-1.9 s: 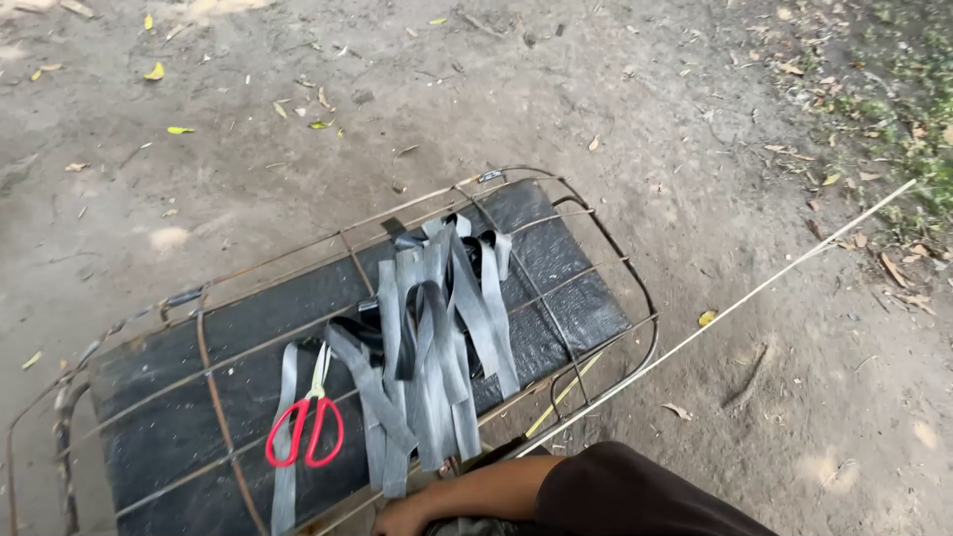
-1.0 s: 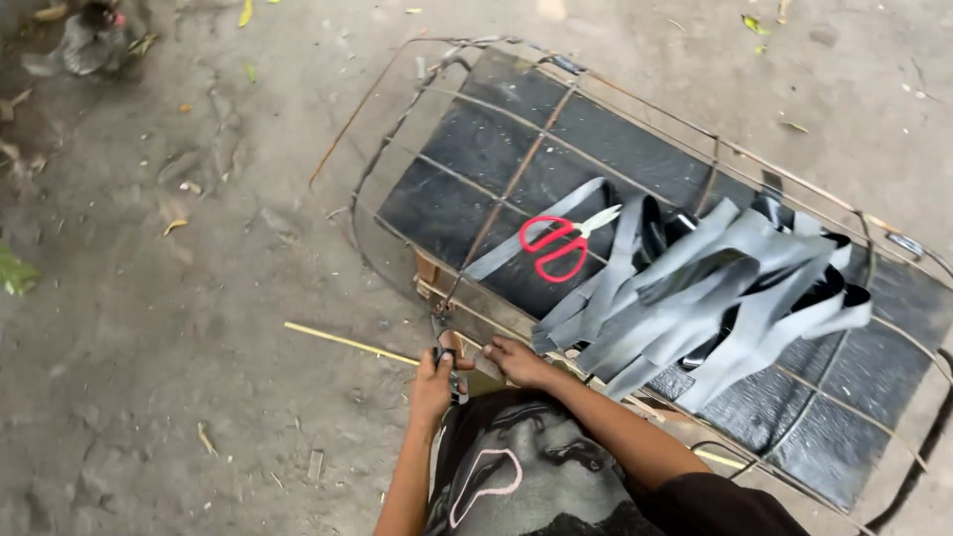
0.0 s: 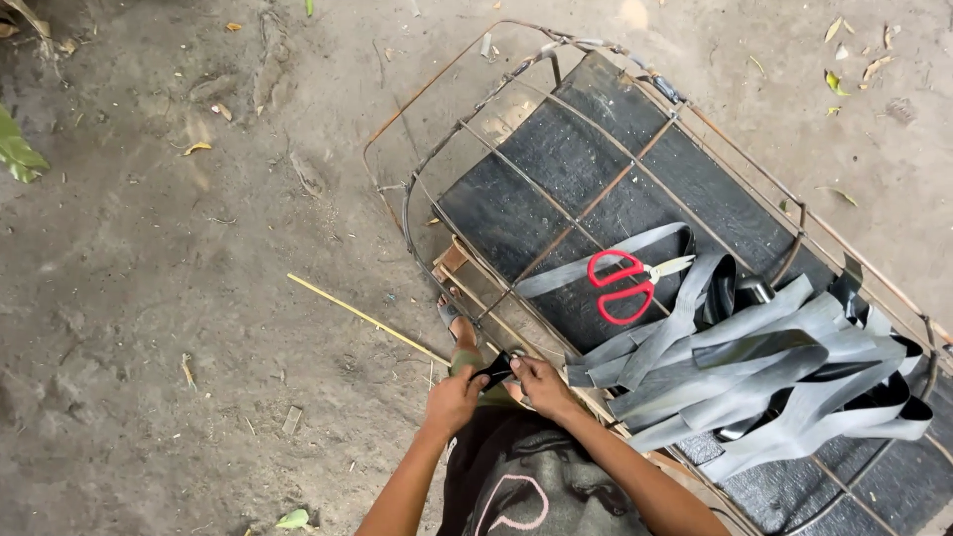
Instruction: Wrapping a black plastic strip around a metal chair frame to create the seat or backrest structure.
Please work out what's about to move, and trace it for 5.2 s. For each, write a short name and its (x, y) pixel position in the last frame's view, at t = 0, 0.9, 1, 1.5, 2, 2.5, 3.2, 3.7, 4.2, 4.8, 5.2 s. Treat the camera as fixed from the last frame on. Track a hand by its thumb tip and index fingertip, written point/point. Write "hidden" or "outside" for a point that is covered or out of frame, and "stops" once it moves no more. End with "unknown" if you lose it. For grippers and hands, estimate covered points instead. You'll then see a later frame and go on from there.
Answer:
metal wire chair frame: (685, 305) (691, 322) (692, 327) (685, 315) (692, 319) (697, 331) (695, 305) (684, 298) (681, 316) (679, 314) (676, 309)
black plastic strip: (496, 371) (521, 358) (519, 359) (490, 381) (515, 368) (517, 358) (517, 374) (512, 355) (527, 368) (518, 394) (506, 366)
left hand: (488, 377)/(477, 382) (534, 341)/(516, 342) (518, 332)/(517, 351) (478, 397)/(471, 437) (528, 354)/(523, 341) (533, 362)/(529, 354) (518, 383)/(522, 414) (499, 365)/(497, 363) (535, 378)/(530, 366) (510, 412)/(506, 458) (530, 369)/(527, 379)
right hand: (516, 359)/(514, 381) (519, 357)/(517, 378) (517, 360)/(511, 380) (513, 366)/(514, 381) (518, 349)/(523, 377) (530, 370)/(525, 383) (527, 377)/(526, 397) (524, 373)/(525, 386) (534, 380)/(535, 396) (529, 376)/(526, 395) (530, 374)/(533, 390)

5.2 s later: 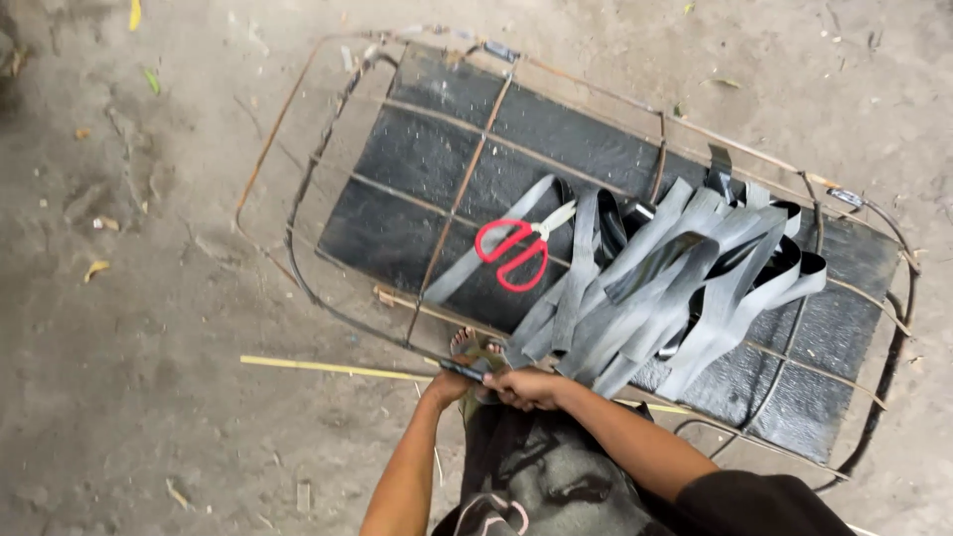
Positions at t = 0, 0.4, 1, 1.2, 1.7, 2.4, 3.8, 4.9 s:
black plastic strip: (466, 371) (469, 367) (474, 380) (486, 394) (477, 360) (475, 374) stops
long thin bamboo stick: hidden (627, 401) (609, 397) (610, 399) (554, 403) (636, 393) (553, 398) (531, 394)
left hand: (488, 366)/(490, 375) (456, 376)/(451, 370) (496, 393)/(518, 433) (493, 424)/(505, 461) (490, 370)/(490, 378) (498, 392)/(526, 417) (511, 389)/(514, 396) (511, 382)/(500, 374)
right hand: (481, 375)/(490, 389) (486, 375)/(503, 395) (494, 382)/(478, 377) (496, 374)/(492, 377) (492, 359)/(501, 386) (511, 388)/(492, 375) (560, 415)/(574, 394) (529, 393)/(520, 387)

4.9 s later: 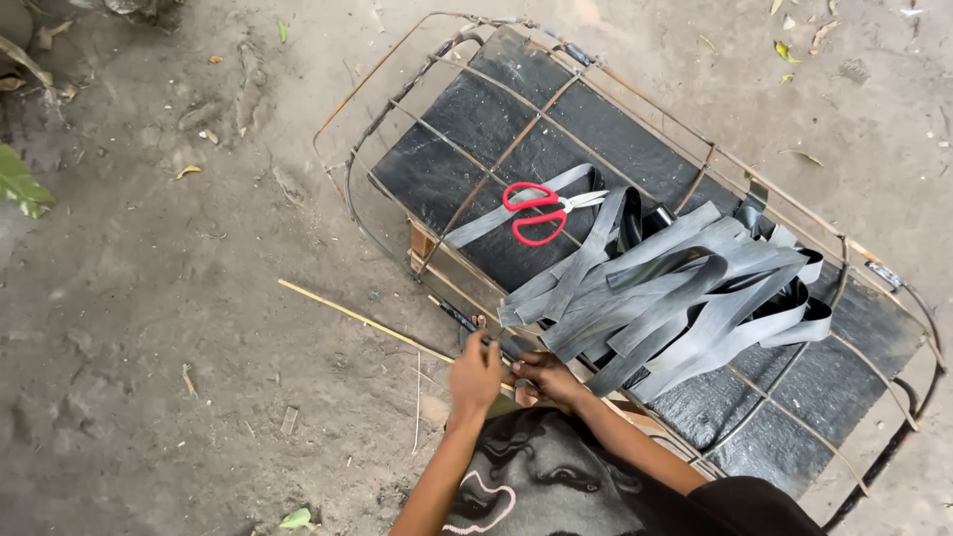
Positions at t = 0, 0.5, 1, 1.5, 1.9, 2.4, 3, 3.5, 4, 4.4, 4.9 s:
metal wire chair frame: (618, 253) (626, 256) (628, 264) (629, 265) (628, 266) (627, 263) (618, 252) (626, 264) (632, 267) (636, 264) (625, 260)
black plastic strip: (474, 328) (490, 342) (491, 347) (495, 349) (492, 355) (482, 335) (489, 335) (477, 335) (484, 341) (483, 331) (468, 326)
long thin bamboo stick: (514, 368) (619, 417) (626, 424) (626, 425) (626, 428) (630, 422) (574, 414) (623, 427) (628, 429) (652, 439) (630, 429)
left hand: (498, 346)/(491, 340) (497, 349)/(498, 344) (492, 360)/(497, 337) (498, 348)/(498, 345) (505, 393)/(495, 387) (511, 368)/(509, 382) (513, 363)/(514, 363) (508, 347)/(516, 379) (514, 368)/(514, 381) (510, 365)/(501, 381) (550, 331)/(530, 319)
right hand: (512, 365)/(506, 359) (517, 365)/(509, 348) (517, 367)/(508, 347) (519, 368)/(510, 349) (517, 368)/(508, 349) (517, 368)/(508, 349) (520, 364)/(518, 372) (518, 377)/(520, 366) (527, 378)/(533, 392) (518, 372)/(519, 380) (516, 377)/(515, 382)

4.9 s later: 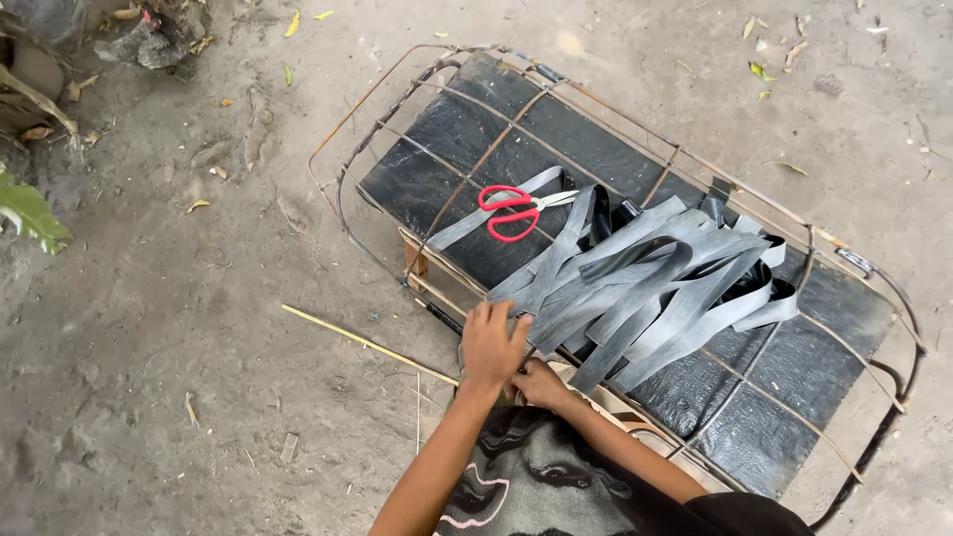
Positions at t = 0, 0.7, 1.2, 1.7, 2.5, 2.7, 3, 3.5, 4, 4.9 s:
black plastic strip: (563, 247) (484, 327) (504, 365) (504, 373) (490, 360) (506, 347) (501, 358) (494, 389) (500, 361) (504, 389)
long thin bamboo stick: (618, 421) (622, 432) (608, 416) (605, 409) (607, 414) (630, 432) (639, 446) (618, 429) (639, 438) (656, 450)
left hand: (529, 319)/(510, 309) (509, 341)/(492, 346) (492, 362)/(489, 358) (499, 361)/(489, 363) (478, 347)/(472, 352) (497, 354)/(484, 342) (500, 332)/(506, 369) (485, 398)/(475, 433) (463, 346)/(454, 344) (502, 413)/(505, 455)

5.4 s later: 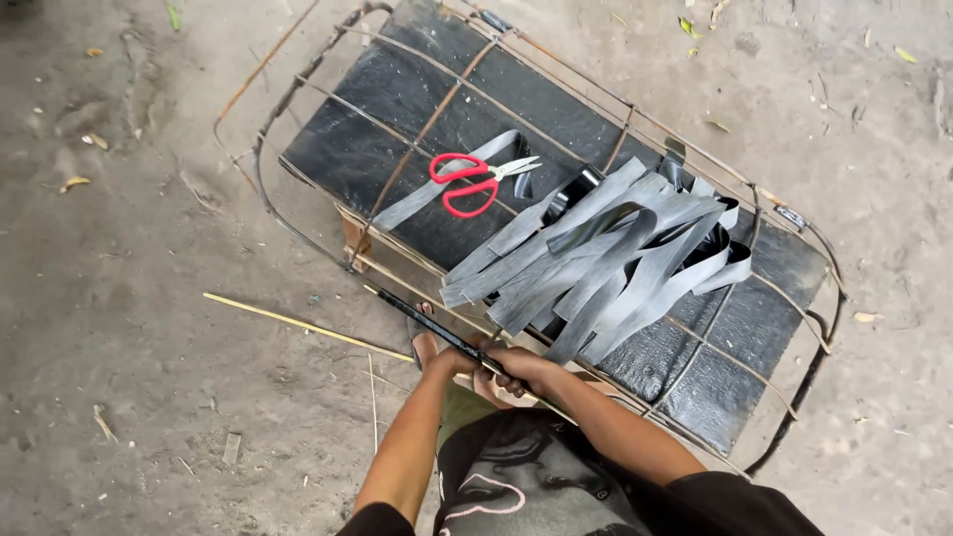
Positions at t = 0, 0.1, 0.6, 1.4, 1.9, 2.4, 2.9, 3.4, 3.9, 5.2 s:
black plastic strip: (471, 351) (471, 353) (507, 384) (485, 360) (490, 373) (476, 358) (497, 359) (487, 376) (480, 361) (481, 356)
long thin bamboo stick: (543, 402) (538, 400) (632, 451) (624, 427) (620, 442) (551, 409) (619, 437) (615, 422) (651, 440) (559, 417)
left hand: (492, 365)/(483, 355) (492, 362)/(481, 346) (497, 359)/(506, 373) (478, 359)/(481, 352) (489, 370)/(495, 382) (493, 358)/(492, 370) (499, 370)/(488, 352) (489, 393)/(490, 437) (481, 357)/(479, 363) (503, 375)/(497, 391)
right hand: (486, 351)/(489, 377) (485, 348)/(487, 372) (491, 418)/(491, 415) (486, 344)/(489, 365) (495, 418)/(487, 407) (490, 348)/(498, 385) (496, 367)/(502, 387) (504, 376)/(498, 366) (505, 376)/(495, 366) (510, 354)/(509, 390)

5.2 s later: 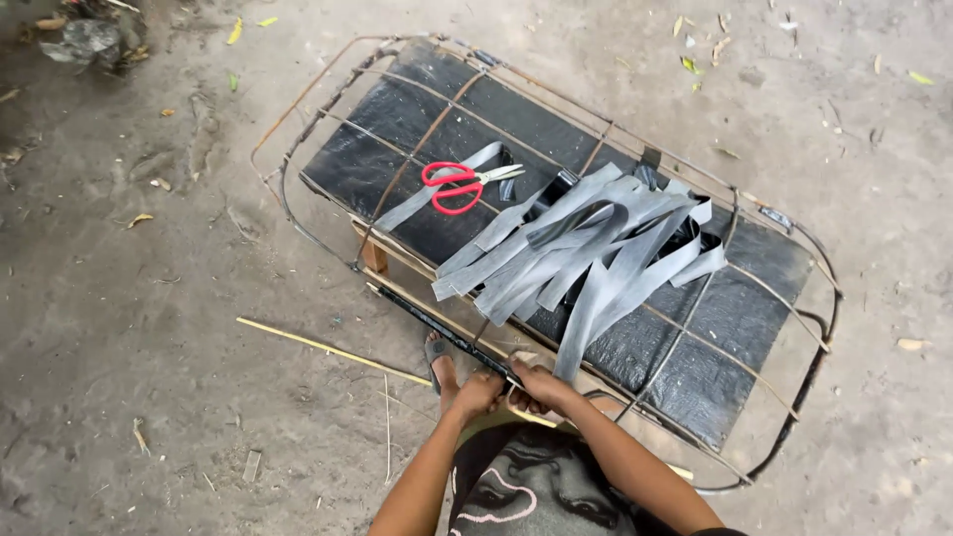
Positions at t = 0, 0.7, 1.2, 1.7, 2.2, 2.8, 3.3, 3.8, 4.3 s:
metal wire chair frame: (548, 241) (571, 255) (569, 260) (559, 247) (535, 252) (536, 250) (540, 255) (545, 252) (554, 265)
black plastic strip: (488, 365) (499, 369) (514, 382) (497, 372) (490, 367) (477, 356) (491, 368) (489, 365) (479, 359)
long thin bamboo stick: (558, 420) (599, 428) (598, 433) (562, 415) (726, 535) (702, 516) (530, 395) (578, 430) (575, 422)
left hand: (509, 384)/(503, 399) (510, 364)/(505, 383) (510, 376)/(512, 395) (505, 376)/(485, 393) (505, 379)/(493, 366) (543, 392)/(542, 373) unknown
right hand: (511, 356)/(511, 393) (523, 392)/(511, 369) (529, 387)/(512, 367) (506, 360)/(507, 380) (513, 377)/(513, 374) (508, 384)/(507, 367) (511, 378)/(517, 384) (510, 375)/(511, 381) (486, 386)/(485, 392)

